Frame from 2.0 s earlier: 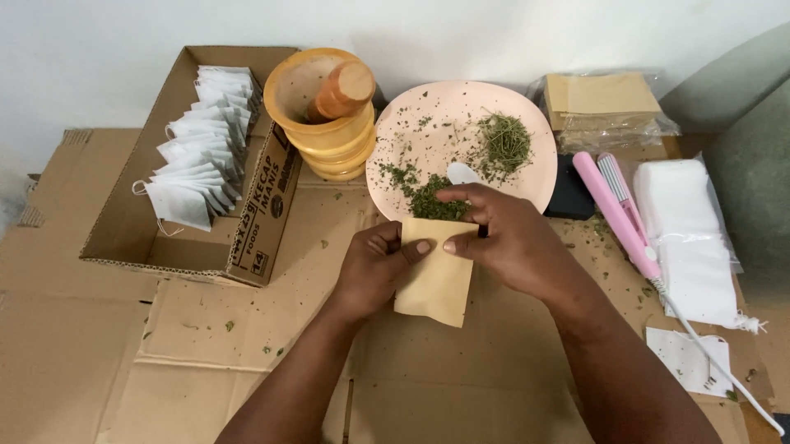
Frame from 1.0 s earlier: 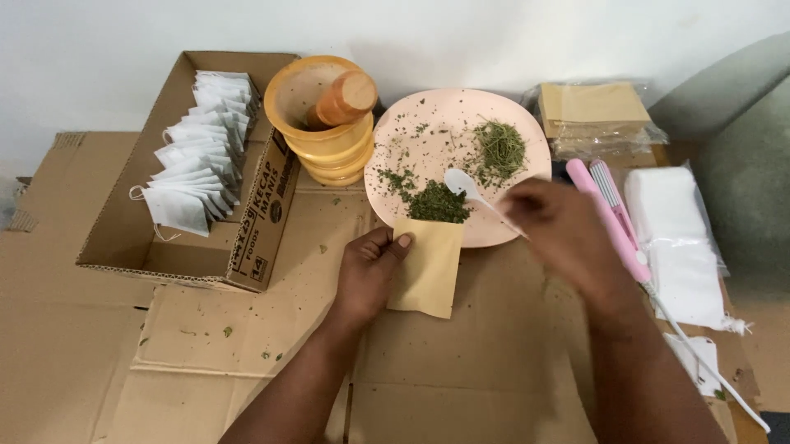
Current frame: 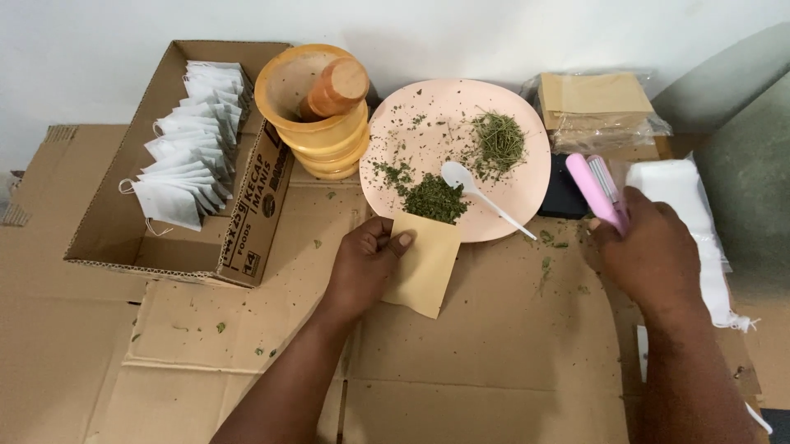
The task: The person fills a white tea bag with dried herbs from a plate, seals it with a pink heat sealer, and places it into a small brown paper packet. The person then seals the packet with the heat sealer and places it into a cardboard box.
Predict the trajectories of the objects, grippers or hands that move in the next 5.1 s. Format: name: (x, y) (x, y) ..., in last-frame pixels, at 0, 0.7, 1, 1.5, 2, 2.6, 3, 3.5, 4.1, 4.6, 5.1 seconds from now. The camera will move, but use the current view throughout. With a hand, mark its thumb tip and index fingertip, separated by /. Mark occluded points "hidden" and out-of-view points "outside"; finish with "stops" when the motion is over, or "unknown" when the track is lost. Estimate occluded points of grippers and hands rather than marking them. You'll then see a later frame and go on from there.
small brown paper packet: (422, 264) (430, 268) (430, 273) (431, 284) (430, 282) (431, 282) (433, 275) (446, 260) stops
pink heat sealer: (607, 210) (517, 231) (481, 252) (472, 257) (470, 255) (469, 255) (471, 249) (489, 237) stops
left hand: (412, 231)/(394, 251) (419, 237)/(406, 254) (413, 242)/(413, 245) (418, 248)/(420, 248) (422, 246)/(423, 248) (422, 246)/(422, 248) (422, 249)/(420, 247) (436, 263)/(434, 246) stops
right hand: (605, 230)/(624, 193) (523, 260)/(519, 220) (493, 274)/(487, 244) (478, 269)/(471, 245) (476, 269)/(470, 247) (478, 267)/(470, 247) (481, 264)/(478, 246) (496, 252)/(492, 235) stops

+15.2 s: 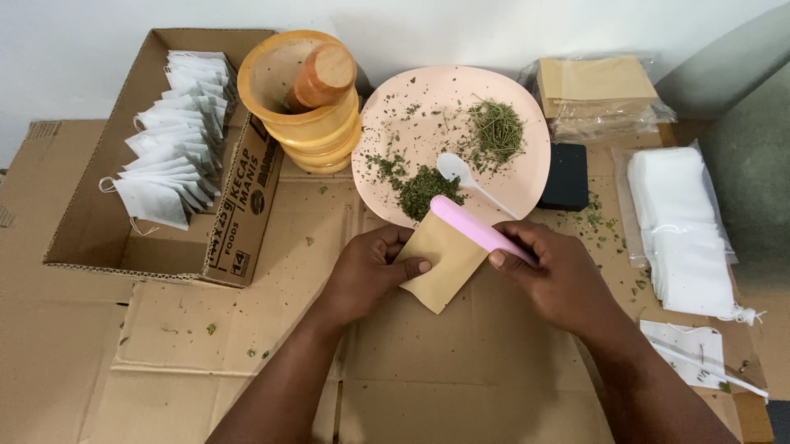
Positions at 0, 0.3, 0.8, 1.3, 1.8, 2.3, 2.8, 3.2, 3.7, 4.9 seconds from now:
small brown paper packet: (443, 257) (443, 256) (443, 256) (442, 256) (442, 256) (447, 254) (445, 253) (445, 252) (445, 251) (307, 153)
pink heat sealer: (488, 233) (487, 233) (487, 233) (486, 233) (486, 232) (580, 183) (612, 192) (602, 197) (590, 186) (602, 202)
left hand: (432, 263)/(432, 244) (434, 261)/(432, 245) (433, 263)/(431, 244) (433, 261)/(431, 243) (433, 262)/(430, 244) (430, 262)/(431, 241) (429, 262)/(429, 243) (429, 262)/(429, 245) (430, 261)/(430, 243) (288, 185)/(275, 171)
right hand: (497, 252)/(490, 231) (496, 250)/(491, 231) (496, 252)/(492, 229) (496, 251)/(491, 229) (497, 248)/(492, 229) (572, 207)/(580, 179) (608, 209)/(634, 181) (599, 213)/(618, 183) (576, 206)/(592, 171) (515, 248)/(516, 225)

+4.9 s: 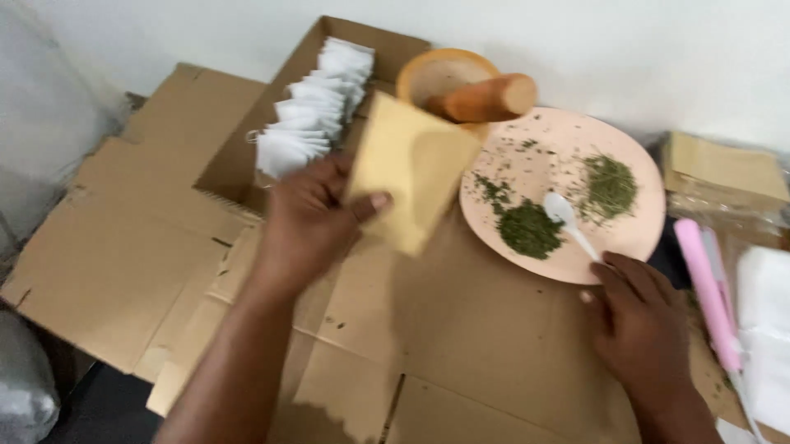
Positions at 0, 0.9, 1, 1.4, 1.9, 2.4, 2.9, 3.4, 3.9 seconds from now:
small brown paper packet: (411, 170) (365, 78) (365, 78) (361, 78) (350, 66) hidden hidden hidden hidden
left hand: (388, 198)/(377, 182) (345, 89)/(342, 89) (349, 88)/(344, 87) (357, 92)/(355, 86) (353, 67)/(357, 92) (342, 71)/(355, 65) (340, 70)/(357, 69) (344, 70)/(359, 73) (343, 74)/(361, 79)
right hand: (590, 291)/(595, 267) (579, 284)/(587, 260) (573, 284)/(582, 258) (560, 278)/(565, 253) (558, 274)/(564, 250) stops

